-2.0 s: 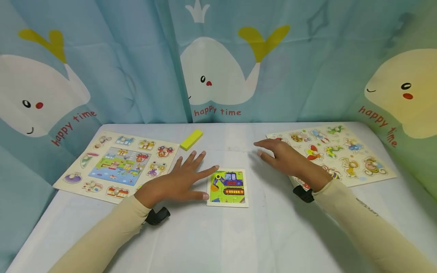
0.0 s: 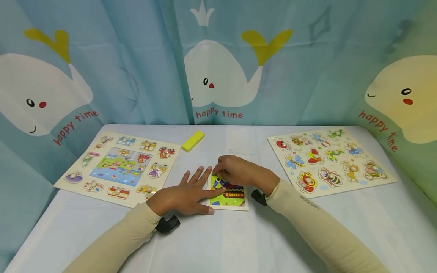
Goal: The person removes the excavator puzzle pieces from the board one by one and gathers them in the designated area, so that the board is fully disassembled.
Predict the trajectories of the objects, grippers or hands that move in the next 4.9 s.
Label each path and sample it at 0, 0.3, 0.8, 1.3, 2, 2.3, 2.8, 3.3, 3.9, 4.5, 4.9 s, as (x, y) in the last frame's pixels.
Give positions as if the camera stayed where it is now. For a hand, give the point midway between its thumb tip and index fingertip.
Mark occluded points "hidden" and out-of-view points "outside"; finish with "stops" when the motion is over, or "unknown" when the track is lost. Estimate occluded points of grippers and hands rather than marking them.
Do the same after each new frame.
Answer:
green corner puzzle piece with excavator arm: (217, 180) (217, 180) (217, 180) (217, 180) (217, 180) (217, 180) (217, 180) (216, 179) (217, 179) (218, 178) (227, 174)
right hand: (224, 175) (222, 175) (225, 178) (224, 177) (224, 178) (225, 178) (224, 175) (224, 175) (222, 176) (224, 173) (235, 168)

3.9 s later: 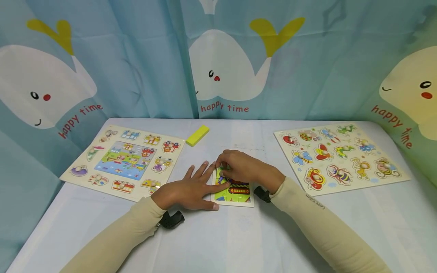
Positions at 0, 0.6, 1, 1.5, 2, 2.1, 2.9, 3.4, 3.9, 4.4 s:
green corner puzzle piece with excavator arm: (222, 175) (223, 174) (232, 171) (248, 173) (259, 177) stops
right hand: (227, 172) (229, 169) (240, 165) (258, 167) (267, 173) (267, 174) (267, 174) (266, 174) (260, 165) (241, 172)

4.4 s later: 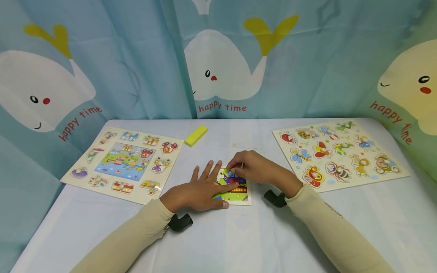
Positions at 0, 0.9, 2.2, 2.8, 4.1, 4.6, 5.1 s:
puzzle piece with blue excavator cab: (231, 174) (229, 174) (238, 170) (254, 172) (272, 177) stops
right hand: (239, 171) (234, 173) (246, 164) (263, 168) (278, 174) (277, 169) (268, 163)

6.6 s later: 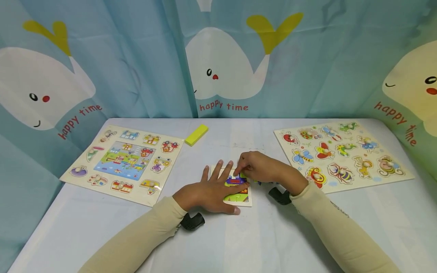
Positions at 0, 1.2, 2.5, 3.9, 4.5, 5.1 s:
green corner puzzle piece with cab window: (242, 175) (243, 173) (252, 173) (289, 178) stops
right hand: (247, 174) (249, 170) (257, 169) (296, 175) (295, 176) (293, 170)

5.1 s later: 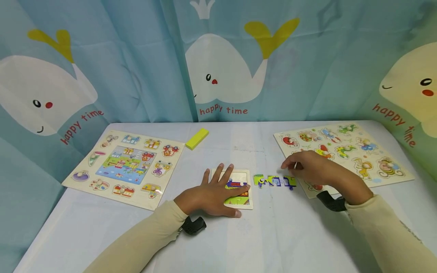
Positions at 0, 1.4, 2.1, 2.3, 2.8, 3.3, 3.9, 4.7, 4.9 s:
puzzle piece with orange excavator bucket: hidden (219, 187) (219, 187) (219, 187) (219, 187) (219, 186) (221, 184) (238, 183) (244, 184)
right hand: (293, 172) (250, 169) (230, 177) (229, 180) (228, 180) (226, 181) (229, 179) (245, 176) (251, 179)

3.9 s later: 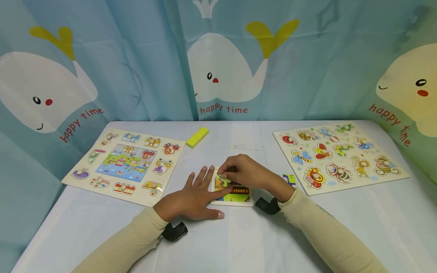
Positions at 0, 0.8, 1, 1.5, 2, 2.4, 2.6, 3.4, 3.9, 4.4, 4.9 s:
puzzle piece with orange excavator bucket: (222, 182) (239, 180) (245, 182) (256, 187) (262, 193) stops
right hand: (230, 177) (246, 174) (252, 177) (264, 183) (269, 190) (269, 189) (268, 188) (252, 175) (244, 177) stops

